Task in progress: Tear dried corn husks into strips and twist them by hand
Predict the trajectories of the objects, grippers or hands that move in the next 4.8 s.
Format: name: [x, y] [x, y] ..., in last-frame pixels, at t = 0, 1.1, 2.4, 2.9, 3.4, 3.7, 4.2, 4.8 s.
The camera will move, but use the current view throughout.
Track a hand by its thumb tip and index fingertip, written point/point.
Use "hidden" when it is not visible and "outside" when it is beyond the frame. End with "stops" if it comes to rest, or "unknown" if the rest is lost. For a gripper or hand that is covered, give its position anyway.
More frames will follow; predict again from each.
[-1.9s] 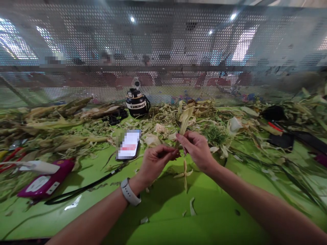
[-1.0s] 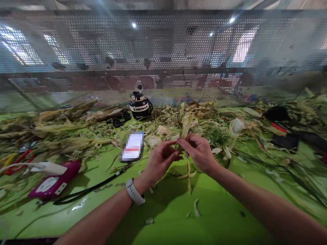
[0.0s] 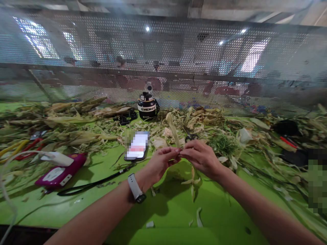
pale dried corn husk: [174, 132] [184, 138] [183, 132] [179, 135] [173, 131] [171, 133] [177, 134] [176, 134]
left hand: [182, 152]/[180, 153] [184, 154]/[184, 151] [190, 158]/[187, 159] [185, 152]/[184, 151] [182, 150]/[180, 147] [184, 152]/[181, 151] [184, 154]/[182, 150] [182, 152]/[181, 150]
right hand: [185, 154]/[180, 155] [186, 149]/[186, 152] [186, 144]/[189, 151] [183, 149]/[184, 157] [184, 151]/[184, 155] [183, 151]/[184, 158] [183, 151]/[185, 159] [185, 152]/[189, 159]

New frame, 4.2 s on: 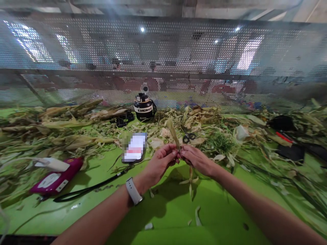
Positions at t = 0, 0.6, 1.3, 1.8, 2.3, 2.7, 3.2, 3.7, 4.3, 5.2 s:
pale dried corn husk: [174, 134] [172, 134] [169, 129] [173, 131] [176, 131] [177, 132] [180, 133] [177, 133] [183, 134] [169, 134]
left hand: [181, 153]/[179, 149] [179, 152]/[178, 150] [176, 151]/[175, 146] [178, 153]/[176, 148] [178, 153]/[178, 149] [177, 153]/[177, 149] [181, 155]/[179, 150] [184, 155]/[182, 156] [184, 154]/[180, 160] [180, 152]/[177, 149]
right hand: [180, 151]/[183, 159] [182, 152]/[186, 158] [184, 148]/[184, 150] [183, 154]/[178, 153] [183, 153]/[180, 152] [182, 150]/[180, 151] [183, 148]/[182, 150] [182, 144]/[182, 147] [184, 141]/[186, 151] [180, 149]/[184, 158]

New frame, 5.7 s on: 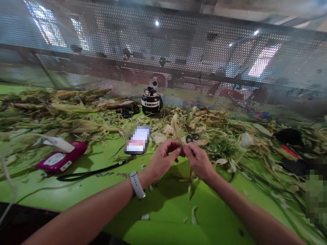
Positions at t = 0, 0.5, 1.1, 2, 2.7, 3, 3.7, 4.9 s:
pale dried corn husk: [176, 129] [176, 129] [180, 134] [179, 131] [186, 134] [191, 136] [186, 137] [184, 137]
left hand: [184, 150]/[183, 149] [183, 149]/[180, 146] [183, 151]/[181, 149] [184, 150]/[182, 152] [188, 154]/[186, 152] [190, 156]/[185, 158] [189, 154]/[182, 158] [187, 155]/[181, 157]
right hand: [184, 147]/[185, 156] [188, 144]/[190, 152] [184, 151]/[183, 151] [183, 147]/[185, 150] [184, 145]/[187, 151] [191, 140]/[193, 146] [183, 149]/[187, 154] [183, 151]/[186, 158]

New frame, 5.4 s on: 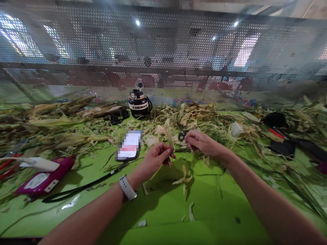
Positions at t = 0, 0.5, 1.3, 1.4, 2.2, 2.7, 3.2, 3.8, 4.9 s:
left hand: [175, 150]/[171, 152] [175, 149]/[171, 152] [174, 148]/[171, 148] [174, 148]/[171, 150] [175, 148]/[172, 151] [173, 149]/[170, 150] [169, 146]/[167, 148] [171, 149]/[169, 150] [173, 149]/[171, 147]
right hand: [184, 140]/[186, 144] [175, 149]/[177, 154] [176, 149]/[174, 149] [175, 150]/[173, 149] [175, 147]/[177, 148] [174, 148]/[175, 143] [174, 150]/[173, 149] [174, 149]/[175, 156] [175, 147]/[176, 156]

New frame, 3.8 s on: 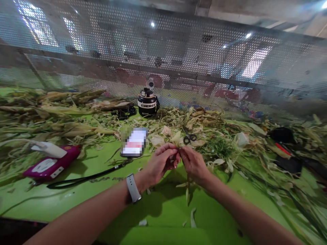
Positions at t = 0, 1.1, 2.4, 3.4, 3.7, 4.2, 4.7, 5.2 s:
pale dried corn husk: [177, 140] [178, 135] [176, 135] [183, 137] [180, 136] [183, 141] [185, 142] [179, 137]
left hand: [178, 151]/[176, 152] [180, 151]/[178, 149] [178, 148]/[176, 146] [183, 153]/[184, 152] [183, 152]/[183, 153] [183, 152]/[180, 156] [183, 154]/[180, 159] [182, 151]/[180, 152]
right hand: [181, 151]/[180, 159] [181, 150]/[181, 159] [183, 150]/[183, 149] [182, 149]/[184, 152] [182, 147]/[185, 146] [182, 148]/[182, 151] [183, 147]/[187, 154] [178, 150]/[180, 159]

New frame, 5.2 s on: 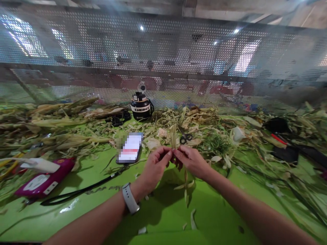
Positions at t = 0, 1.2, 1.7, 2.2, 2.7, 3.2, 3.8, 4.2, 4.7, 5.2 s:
pale dried corn husk: [173, 138] [168, 139] [171, 139] [172, 139] [171, 141] [172, 143] [172, 142] [174, 142] [177, 142] [177, 145]
left hand: [177, 152]/[176, 153] [173, 152]/[172, 150] [174, 154]/[173, 151] [178, 155]/[178, 154] [176, 153]/[175, 151] [174, 154]/[172, 152] [176, 152]/[175, 154] [177, 152]/[176, 156] [179, 154]/[178, 157] [180, 155]/[176, 160]
right hand: [172, 152]/[176, 161] [180, 150]/[179, 146] [177, 150]/[177, 154] [177, 150]/[177, 141] [179, 149]/[178, 144] [177, 154]/[174, 153] [175, 150]/[178, 153] [175, 149]/[176, 148] [180, 145]/[183, 154] [180, 149]/[185, 155]

